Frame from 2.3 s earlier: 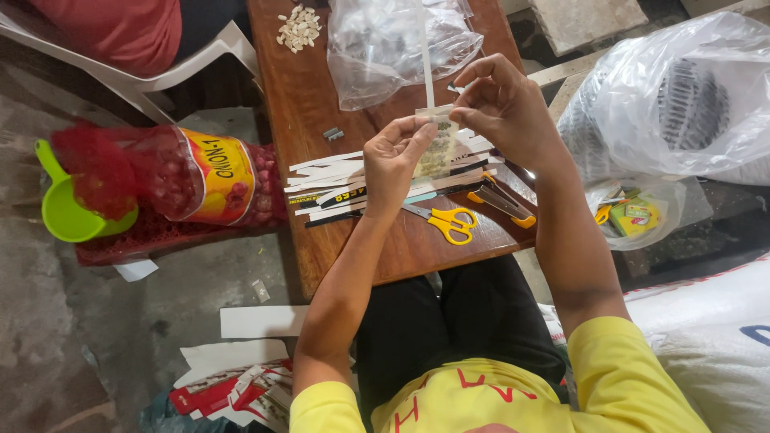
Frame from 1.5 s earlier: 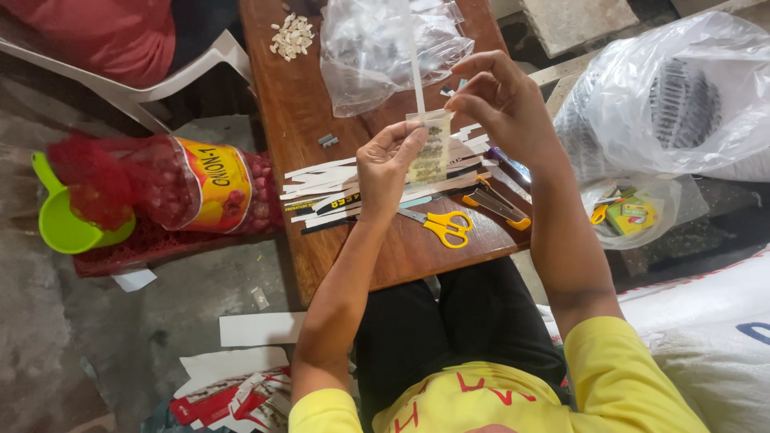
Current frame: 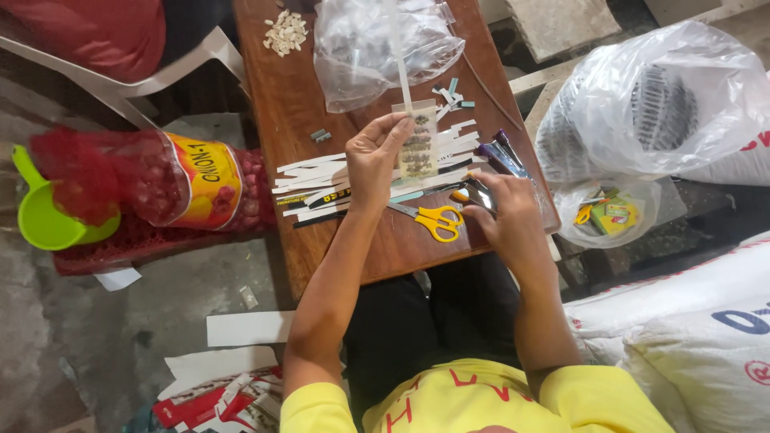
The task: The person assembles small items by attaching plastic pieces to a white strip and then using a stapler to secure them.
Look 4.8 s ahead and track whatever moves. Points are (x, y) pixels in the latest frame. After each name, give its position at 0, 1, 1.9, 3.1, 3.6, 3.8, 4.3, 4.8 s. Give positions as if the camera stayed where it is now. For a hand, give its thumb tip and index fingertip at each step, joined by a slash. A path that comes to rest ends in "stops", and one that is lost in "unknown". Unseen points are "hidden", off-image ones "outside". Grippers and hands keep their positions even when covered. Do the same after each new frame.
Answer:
white strip with spice packets attached: (415, 132) (436, 137) (437, 143) (437, 146) (421, 137) (374, 118) (353, 117) (355, 122)
orange and metal stapler: (476, 196) (470, 123) (460, 134) (460, 136) (477, 173) (475, 185) (487, 193) (487, 193)
small clear spice packet: hidden hidden hidden hidden hidden hidden (439, 100) outside
clear plastic bag of packets: (383, 48) (383, 48) (383, 48) (383, 48) (383, 48) (383, 48) (379, 29) (378, 35)
left hand: (408, 120)/(405, 112) (437, 137)/(434, 126) (439, 143)/(438, 127) (431, 150)/(437, 132) (426, 133)/(424, 123) (367, 109)/(357, 86) (333, 103)/(326, 92) (338, 102)/(329, 92)
right hand: (461, 210)/(476, 173) (448, 149)/(449, 101) (434, 160)/(436, 120) (433, 152)/(441, 131) (469, 190)/(473, 160) (456, 203)/(468, 163) (450, 64)/(421, 52) (427, 54)/(432, 72)

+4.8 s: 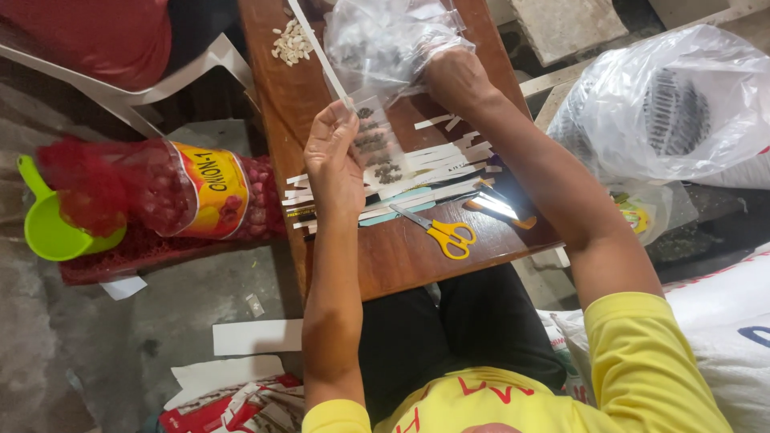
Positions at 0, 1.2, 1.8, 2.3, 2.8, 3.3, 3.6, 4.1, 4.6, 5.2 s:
white strip with spice packets attached: (371, 137) (434, 155) (440, 156) (433, 159) (436, 155) stops
small clear spice packet: (0, 0) hidden (444, 127) (434, 130) (445, 124) (437, 133) stops
clear plastic bag of packets: (390, 46) (396, 62) stops
left hand: (353, 117)/(344, 107) (437, 147)/(432, 125) (442, 153)/(438, 132) (426, 140)/(427, 136) (410, 131)/(429, 129) (434, 146)/(431, 133) (437, 147)/(434, 132) (434, 146)/(434, 134) (431, 143)/(431, 132) (437, 144)/(435, 141)
right hand: (439, 64)/(444, 81) (461, 119)/(452, 92) (437, 116)/(450, 91) (435, 123)/(441, 92) (449, 110)/(457, 88) (439, 121)/(448, 97) (436, 126)/(440, 124) (436, 125)/(443, 126) (434, 125)/(440, 130) (430, 129)/(434, 128)

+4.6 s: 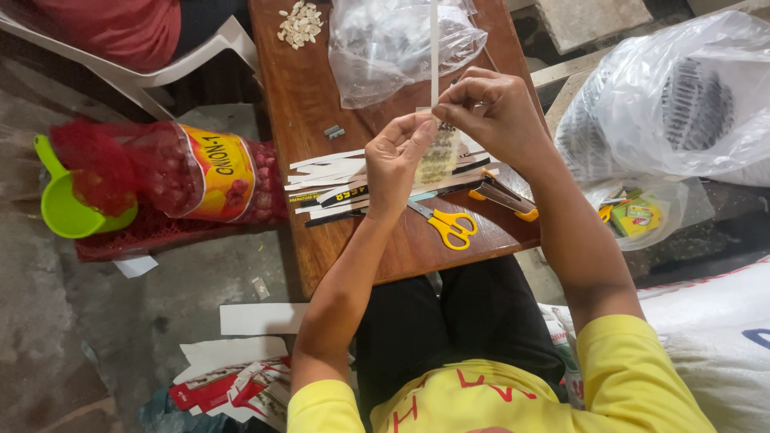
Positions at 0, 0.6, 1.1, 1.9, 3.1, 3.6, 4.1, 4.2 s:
right hand: (436, 108)/(442, 114) (432, 113)/(435, 112) (439, 109)/(446, 111) (444, 100)/(439, 100) (450, 121)/(449, 117) (450, 115)/(446, 116) (450, 104)/(445, 101) (446, 100)/(442, 98)

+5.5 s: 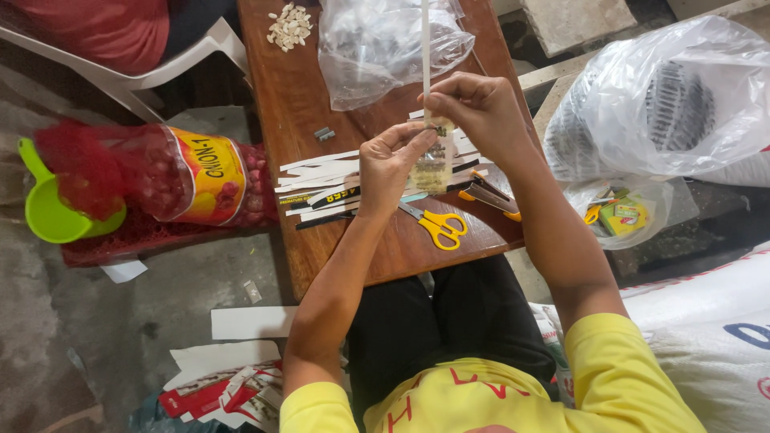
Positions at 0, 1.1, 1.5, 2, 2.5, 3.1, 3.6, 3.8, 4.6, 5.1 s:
orange and metal stapler: (490, 197) (490, 197) (490, 197) (490, 197) (490, 197) (482, 186) (497, 168) (494, 140) (453, 138) (451, 137)
left hand: (433, 134)/(433, 128) (425, 131)/(424, 123) (426, 134)/(422, 125) (426, 132)/(423, 125) (426, 129)/(418, 119) (423, 125)/(416, 117) (427, 128)/(421, 120) (435, 135)/(428, 126) (432, 143)/(435, 128) (437, 148)/(434, 131)
right hand: (423, 101)/(423, 101) (432, 115)/(436, 113) (433, 114)/(435, 109) (435, 114)/(436, 109) (437, 119)/(434, 116) (470, 197)/(480, 162) (481, 187)/(487, 149) (468, 169)/(472, 122) (430, 158)/(436, 128) (428, 153)/(436, 131)

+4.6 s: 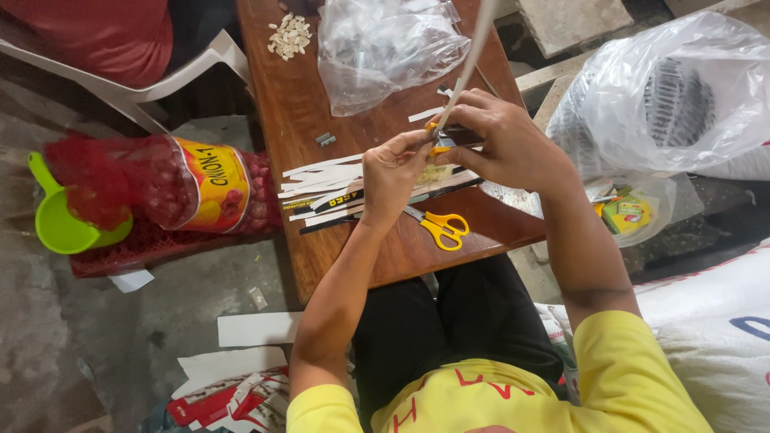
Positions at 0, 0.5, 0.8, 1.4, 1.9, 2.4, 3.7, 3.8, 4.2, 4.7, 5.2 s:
white strip with spice packets attached: (431, 147) (428, 149) (427, 150) (418, 147) (366, 123) (333, 116) (351, 129) (358, 128) (354, 125) (400, 148) (413, 151)
orange and metal stapler: (452, 141) (451, 140) (480, 141) (492, 177) (500, 204) stops
small clear spice packet: hidden hidden (433, 135) (415, 125) hidden hidden hidden hidden hidden hidden hidden
clear plastic bag of packets: (387, 51) (387, 51) (387, 51) (387, 51) (387, 51) (370, 36) (391, 21) (392, 20) (396, 25) (387, 58) (387, 58)
left hand: (433, 146)/(435, 132) (437, 151)/(434, 135) (435, 142)/(429, 132) (391, 113)/(412, 117) (344, 110)/(342, 100) (305, 108)/(304, 106) (326, 105)/(326, 101) (326, 107)/(327, 103) (333, 104)/(334, 100) (389, 132)/(395, 128) (401, 138)/(405, 133)
right hand: (431, 161)/(436, 132) (428, 157)/(435, 135) (458, 164)/(462, 122) (436, 169)/(450, 119) (453, 124)/(451, 91) (432, 41)/(397, 17) (368, 94)/(386, 87) (367, 92)/(390, 90) (413, 96)/(415, 80) (442, 104)/(432, 73) (439, 88)/(430, 82)

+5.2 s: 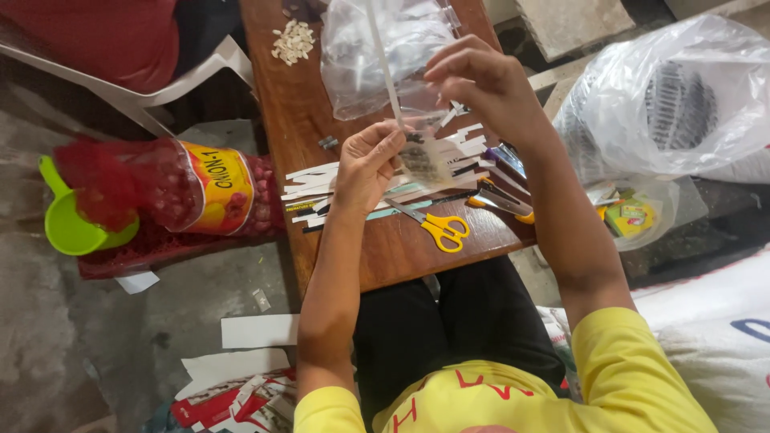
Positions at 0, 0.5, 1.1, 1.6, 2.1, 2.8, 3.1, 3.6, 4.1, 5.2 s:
white strip with spice packets attached: (413, 150) (417, 144) (412, 144) (422, 152) (433, 156) (426, 150) stops
small clear spice packet: (426, 120) (427, 104) (435, 98) (436, 117) (434, 123) (426, 129) stops
left hand: (401, 137)/(405, 133) (402, 135)/(405, 129) (402, 126)/(406, 121) (420, 137)/(422, 126) (438, 151)/(433, 126) (425, 135)/(424, 129) (426, 136)/(425, 128) (421, 132)/(419, 128) (428, 139)/(427, 131) (422, 134)/(424, 130)
right hand: (437, 88)/(429, 82) (420, 108)/(421, 104) (439, 85)/(440, 77) (433, 101)/(437, 97) (428, 107)/(434, 107) (417, 116)/(426, 116) (418, 115)/(428, 115) (436, 109)/(434, 108) (435, 113)/(444, 114) (430, 117)/(436, 118)

